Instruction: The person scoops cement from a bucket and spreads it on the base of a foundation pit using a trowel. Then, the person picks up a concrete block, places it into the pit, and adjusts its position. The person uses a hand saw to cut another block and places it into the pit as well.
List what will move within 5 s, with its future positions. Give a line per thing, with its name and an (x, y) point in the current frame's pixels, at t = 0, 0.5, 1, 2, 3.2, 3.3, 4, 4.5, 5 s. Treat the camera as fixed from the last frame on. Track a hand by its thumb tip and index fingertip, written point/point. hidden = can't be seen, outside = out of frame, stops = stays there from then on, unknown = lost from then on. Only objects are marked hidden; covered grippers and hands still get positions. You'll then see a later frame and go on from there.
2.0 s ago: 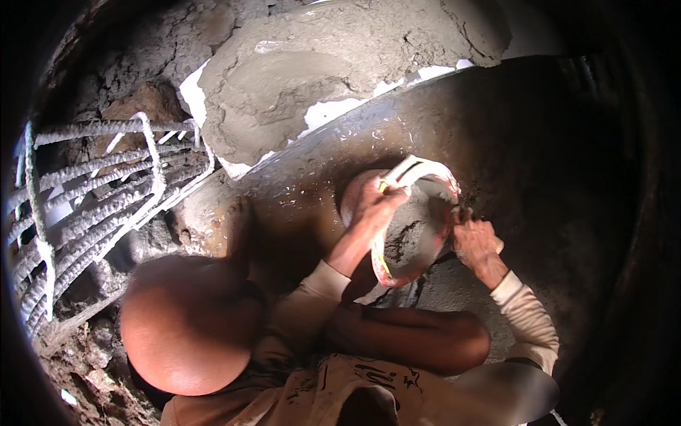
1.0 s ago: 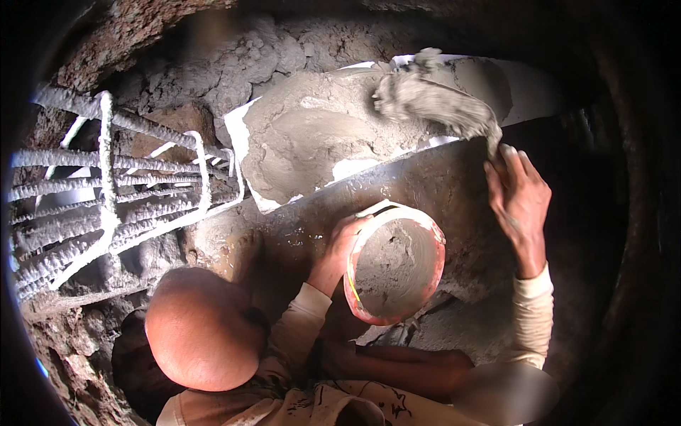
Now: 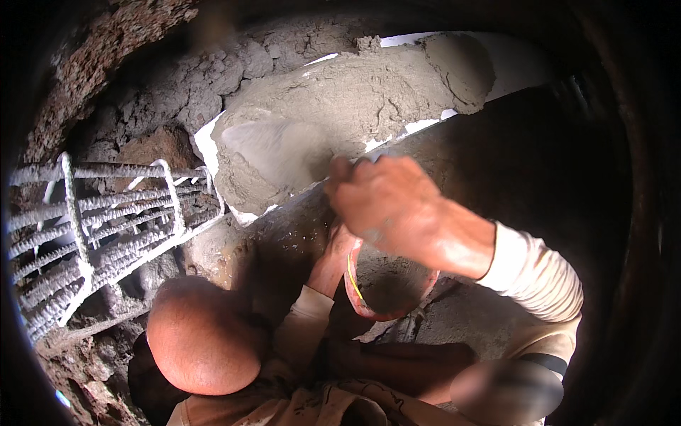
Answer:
orange plastic bucket: (390, 279) (392, 257) (382, 279) (393, 260) (387, 256) (388, 257) (401, 259) stops
wooden-handled trowel: (309, 160) (493, 108) (327, 206) (370, 179) (537, 79) (542, 100) (392, 290) (497, 202) (498, 103)
left hand: (363, 206)/(372, 207) (369, 207)/(375, 212) (362, 206)/(368, 207) (354, 208)/(363, 211) (352, 210)/(361, 215) (356, 209)/(362, 216) (383, 224)/(381, 221) (373, 217)/(369, 219) (377, 218)/(373, 221)
right hand: (347, 190)/(354, 175) (506, 95)/(504, 115) (367, 232)/(360, 210) (383, 200)/(365, 219) (542, 102)/(544, 90) (543, 144)/(546, 134) (410, 304)/(416, 298) (513, 247)/(513, 235) (523, 112)/(512, 128)

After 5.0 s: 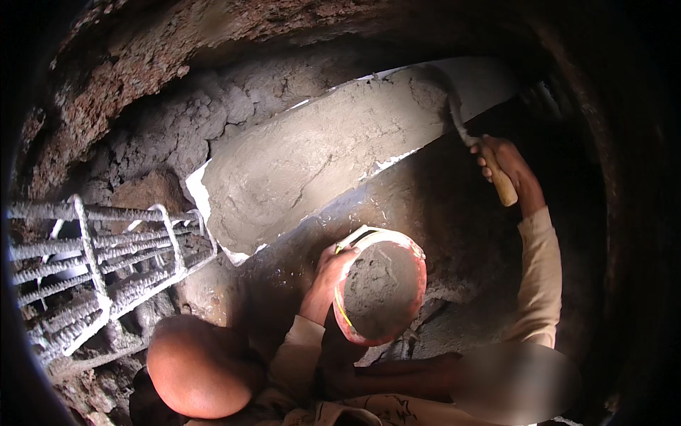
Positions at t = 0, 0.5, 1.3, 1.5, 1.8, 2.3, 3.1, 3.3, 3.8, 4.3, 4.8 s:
orange plastic bucket: (380, 285) (381, 285) (387, 288) (389, 292) (379, 285) (375, 287) (371, 303) (372, 286) (380, 289) (387, 291) (394, 288)
wooden-handled trowel: (462, 128) (450, 116) (425, 268) (410, 290) (389, 315) (367, 146) (285, 230) (358, 167) (446, 278) (411, 299) (413, 294)
left hand: (358, 249)/(355, 253) (360, 250)/(357, 252) (379, 257)/(376, 257) (395, 266)/(395, 249) (359, 247)/(361, 246) (347, 248)/(354, 243) (336, 246)/(343, 241) (337, 247)/(344, 242) (357, 250)/(360, 244) (373, 259)/(371, 255) (382, 262)/(381, 245)
right hand: (486, 132)/(477, 149) (465, 119)/(461, 116) (436, 293)/(436, 285) (415, 315)/(418, 307) (407, 329)/(406, 321) (420, 189)/(419, 166) (323, 269)/(328, 256) (374, 181)/(388, 194) (464, 307)/(465, 296) (420, 317)/(426, 311) (425, 315)/(422, 307)

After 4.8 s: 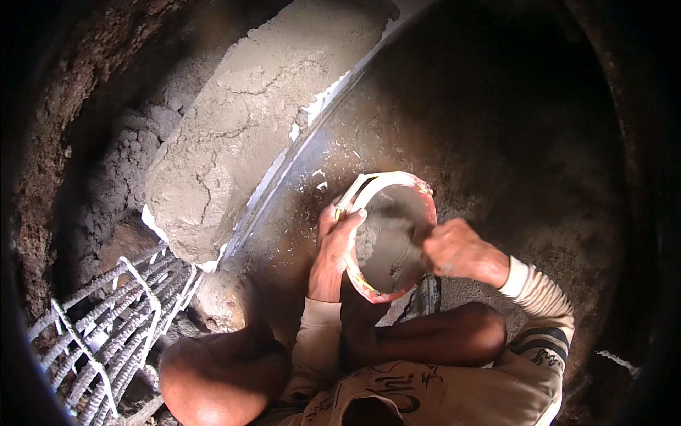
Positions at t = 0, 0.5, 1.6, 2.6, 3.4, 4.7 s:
orange plastic bucket: (386, 235) (388, 199) (375, 201) (376, 201) (362, 192) (362, 190)
wooden-handled trowel: (413, 234) (420, 176) (380, 182) (369, 230) (464, 39) (478, 64)
left hand: (362, 211)/(357, 192) (381, 187)/(376, 161) (343, 189)/(337, 160) (338, 201)/(331, 181) (319, 188)/(315, 170) (323, 188)/(314, 167)
right hand: (434, 255)/(428, 246) (428, 209)/(423, 193) (395, 217)/(398, 216) (385, 240)/(384, 231) (491, 81)/(489, 73) (489, 115)/(492, 103)

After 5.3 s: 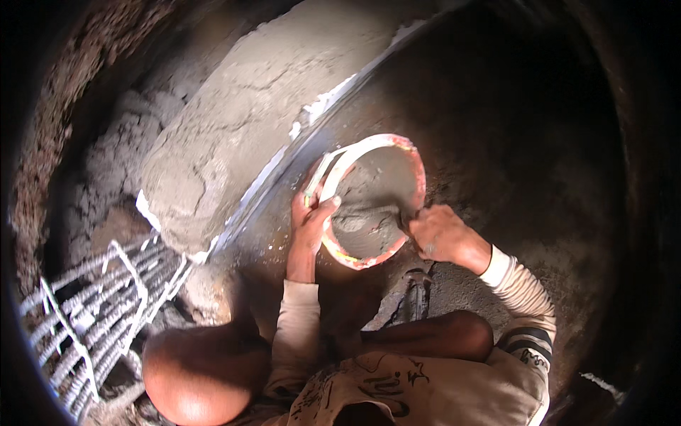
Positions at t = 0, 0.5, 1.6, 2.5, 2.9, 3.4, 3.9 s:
orange plastic bucket: (369, 200) (379, 202) (376, 207) (376, 206) (385, 210) (374, 219) (372, 198)
wooden-handled trowel: (388, 214) (398, 198) (376, 227) (392, 207) (418, 191) (373, 231) (377, 240)
left hand: (337, 199)/(330, 170) (353, 204)/(347, 171) (347, 203)/(344, 175) (346, 203)/(344, 179) (374, 213)/(371, 184) (339, 230)/(340, 192) (324, 198)/(317, 183)
right hand: (419, 240)/(416, 233) (411, 226)/(413, 225) (397, 257)/(399, 249) (404, 236)/(406, 227) (426, 219)/(421, 209) (389, 245)/(391, 239) (405, 258)/(394, 257)

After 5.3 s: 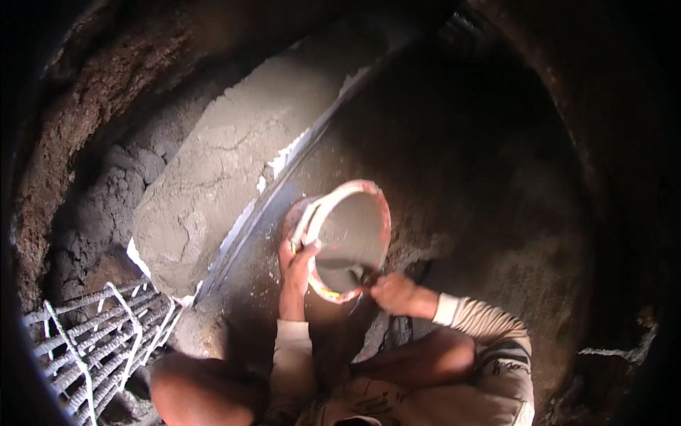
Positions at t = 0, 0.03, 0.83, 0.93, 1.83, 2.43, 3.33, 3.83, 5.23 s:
wooden-handled trowel: (358, 273) (359, 266) (354, 228) (350, 254) (331, 275) (434, 54) (359, 242) (357, 239) (358, 255)
left hand: (319, 243)/(314, 225) (316, 243)/(310, 226) (303, 238)/(295, 215) (307, 240)/(300, 216) (294, 252)/(290, 229) (290, 236)/(285, 223) (300, 240)/(295, 220) (299, 241)/(292, 222) (290, 233)/(290, 229)
right hand: (384, 298)/(384, 297) (385, 291)/(386, 290) (370, 260)/(367, 253) (371, 271)/(369, 263) (351, 290)/(336, 288) (422, 85)/(424, 75) (378, 268)/(377, 261) (375, 266)/(376, 257) (401, 279)/(382, 271)

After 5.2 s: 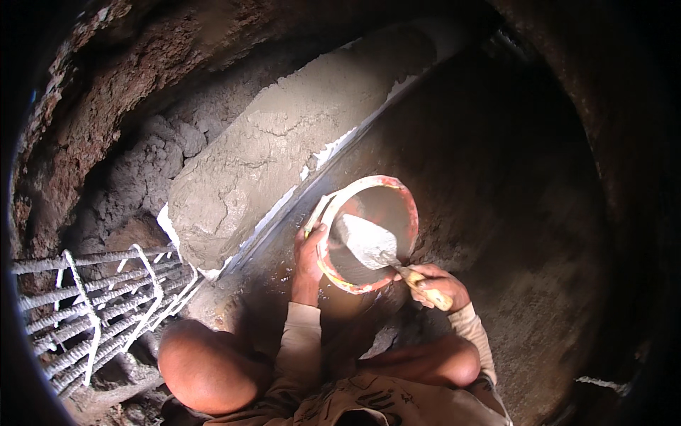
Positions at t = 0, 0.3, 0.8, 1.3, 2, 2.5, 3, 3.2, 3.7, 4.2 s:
orange plastic bucket: (366, 234) (364, 232) (365, 234) (366, 230) (371, 231) (428, 211) (511, 254) hidden hidden hidden
wooden-handled trowel: (385, 256) (489, 156) (446, 86) (482, 238) (418, 304) (436, 286) (471, 309) (491, 332) hidden hidden
left hand: (323, 226)/(323, 222) (319, 223)/(321, 216) (323, 227)/(323, 221) (327, 224)/(318, 213) (332, 220)/(330, 218) (389, 196)/(389, 183) (528, 178)/(505, 153) unknown
right hand: (423, 284)/(405, 274) (490, 232)/(480, 192) (422, 132)/(437, 115) (460, 274)/(465, 262) (406, 305)/(406, 306) (426, 287)/(421, 288) (452, 322)/(450, 317) (451, 357)/(441, 351) outside unknown

